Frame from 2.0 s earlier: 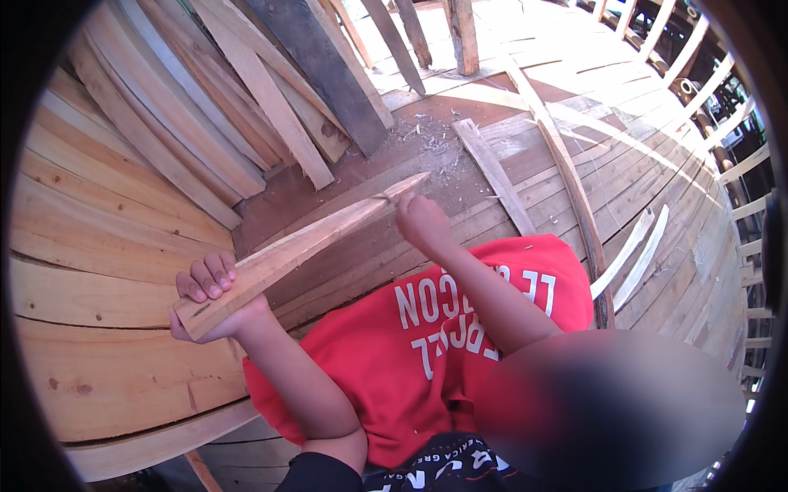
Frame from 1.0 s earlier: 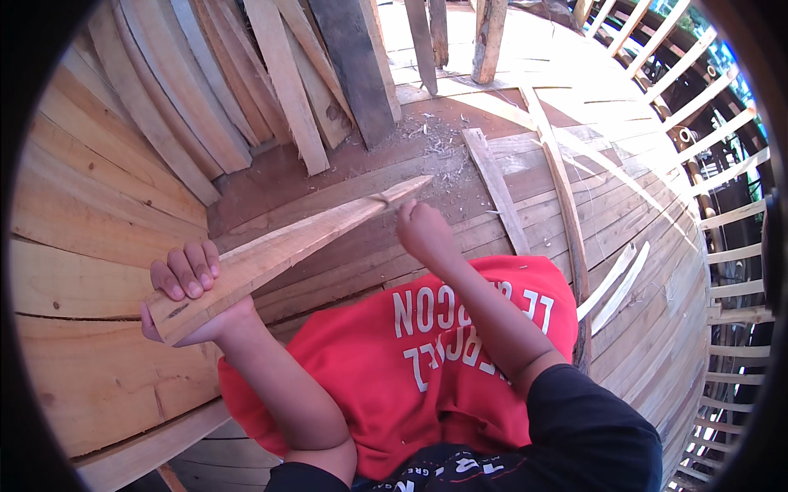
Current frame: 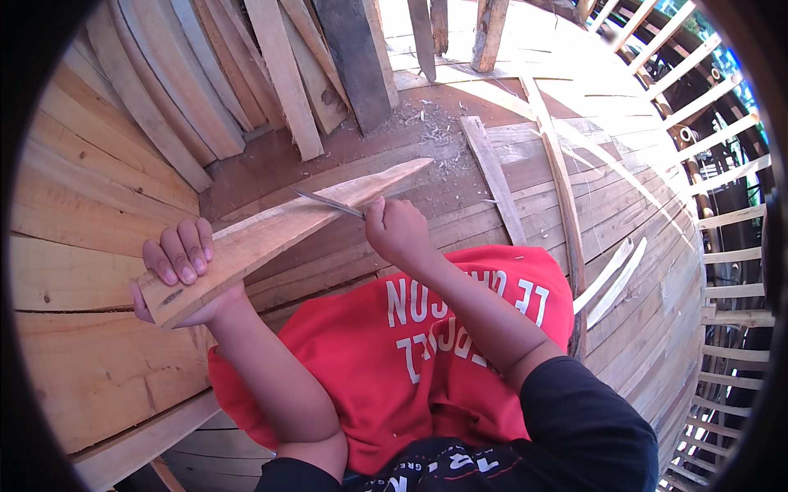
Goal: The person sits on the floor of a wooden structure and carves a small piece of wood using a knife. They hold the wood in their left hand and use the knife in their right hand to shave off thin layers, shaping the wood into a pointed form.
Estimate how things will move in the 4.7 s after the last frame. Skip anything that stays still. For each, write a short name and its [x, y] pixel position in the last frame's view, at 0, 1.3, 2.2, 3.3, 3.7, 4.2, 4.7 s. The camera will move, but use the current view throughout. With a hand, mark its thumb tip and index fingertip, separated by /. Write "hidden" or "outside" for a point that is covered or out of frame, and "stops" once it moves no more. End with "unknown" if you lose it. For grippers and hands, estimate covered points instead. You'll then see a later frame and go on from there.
thin carving knife: [345, 208] [428, 167] [386, 182] [405, 172] [345, 196] [376, 182] [369, 168]
left hand: [139, 284]/[170, 285] [137, 277]/[170, 279] [134, 286]/[174, 289] [148, 278]/[172, 271] [142, 281]/[169, 275] [145, 272]/[170, 266] [145, 270]/[168, 268]
right hand: [373, 202]/[379, 231] [445, 177]/[443, 197] [410, 182]/[412, 207] [427, 181]/[428, 201] [374, 195]/[378, 222] [400, 176]/[403, 199] [399, 171]/[402, 199]

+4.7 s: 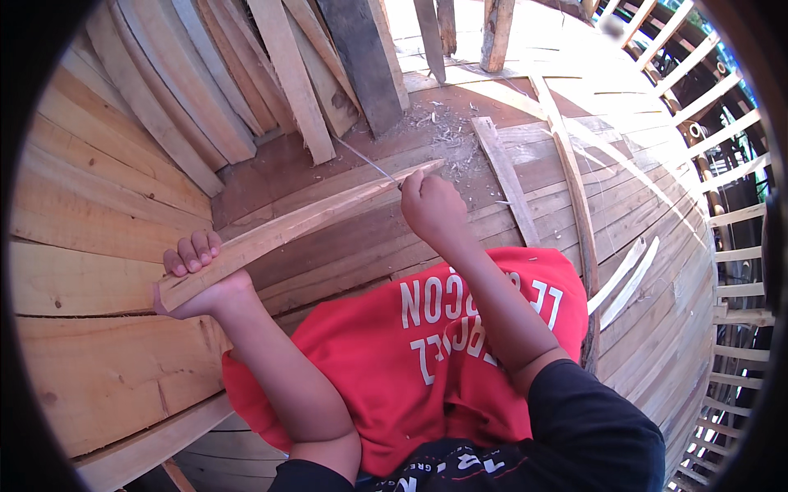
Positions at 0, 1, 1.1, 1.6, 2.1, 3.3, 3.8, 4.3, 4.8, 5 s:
tapered wooden piece: [293, 225] [317, 216] [308, 219] [304, 223] [312, 217] [303, 222] [298, 225] [330, 210] [289, 248] [297, 267]
thin carving knife: [382, 172] [440, 169] [417, 175] [378, 178] [425, 171] [442, 167] [411, 180] [380, 178] [418, 182] [418, 190]
left hand: [158, 277]/[182, 275] [188, 265]/[206, 264] [169, 273]/[200, 269] [184, 272]/[199, 274] [186, 266]/[201, 266] [164, 266]/[201, 267] [158, 269]/[200, 272] [177, 248]/[223, 259] [107, 288]/[147, 304] [110, 311]/[166, 323]
right hand: [411, 175]/[416, 203] [457, 172]/[453, 191] [436, 175]/[437, 196] [417, 182]/[418, 208] [447, 172]/[443, 193] [455, 176]/[456, 195] [433, 182]/[436, 199] [407, 184]/[409, 202] [420, 193]/[422, 207] [425, 200]/[431, 213]

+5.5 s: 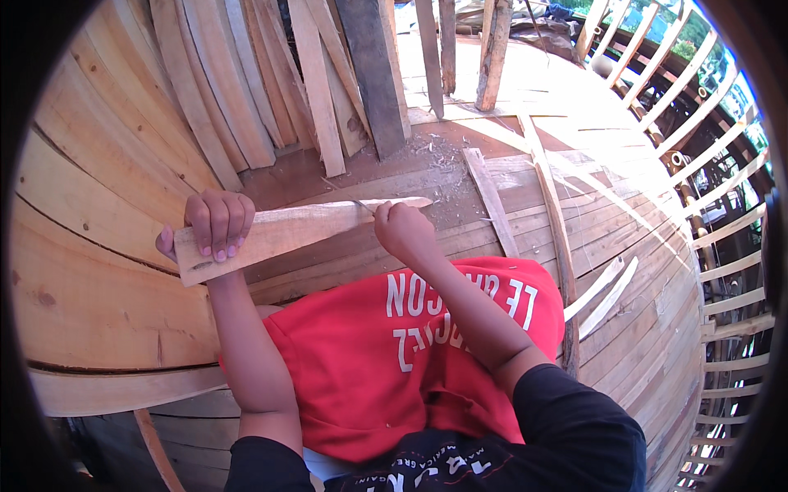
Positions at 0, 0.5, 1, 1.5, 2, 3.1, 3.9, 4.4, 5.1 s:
tapered wooden piece: [298, 228] [312, 238] [330, 239] [318, 248] [307, 253] [307, 256] [316, 258] [311, 254] [307, 230]
thin carving knife: [363, 205] [377, 200] [417, 202] [389, 207] [378, 204] [382, 201] [418, 194] [416, 201] [392, 207]
left hand: [162, 229]/[203, 252] [168, 247]/[220, 267] [181, 249]/[234, 270] [180, 263]/[232, 282] [173, 269]/[232, 285] [178, 266]/[240, 281] [188, 261]/[249, 277] [183, 271]/[241, 288] [166, 241]/[215, 263]
right hand: [386, 203]/[394, 223] [402, 203]/[403, 220] [425, 201]/[429, 213] [405, 202]/[407, 220] [407, 204]/[411, 219] [410, 206]/[415, 215] [434, 200]/[439, 210] [426, 211]/[432, 214] [410, 203]/[415, 216]

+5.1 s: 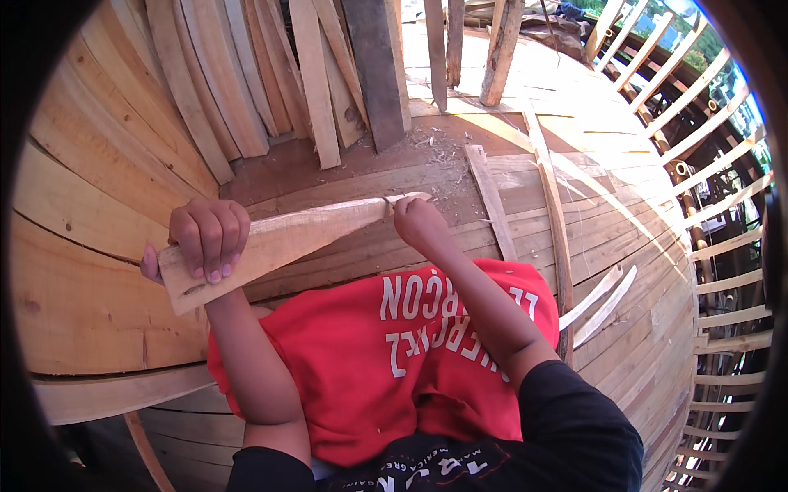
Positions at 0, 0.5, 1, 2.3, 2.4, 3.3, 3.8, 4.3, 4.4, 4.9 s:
tapered wooden piece: [292, 237] [301, 230] [302, 224] [304, 221] [303, 217] [296, 191] [296, 187] [302, 195] [300, 193] [337, 205]
thin carving knife: [388, 203] [412, 199] [379, 208] [391, 203] [414, 193] [412, 192] [394, 185] [381, 187] stops
left hand: [140, 252]/[193, 272] [142, 246]/[196, 270] [138, 246]/[187, 273] [145, 237]/[192, 267] [144, 235]/[193, 266] [127, 217]/[177, 188] [151, 198]/[174, 150] [145, 265]/[189, 165] [147, 252]/[191, 168] [175, 267]/[236, 182]
right hand: [406, 200]/[411, 214] [423, 199]/[424, 216] [405, 200]/[409, 222] [415, 199]/[417, 221] [428, 192]/[429, 214] [415, 194]/[423, 209] [403, 191]/[407, 209] [406, 187]/[405, 208] [404, 186]/[403, 209] [412, 190]/[407, 213]

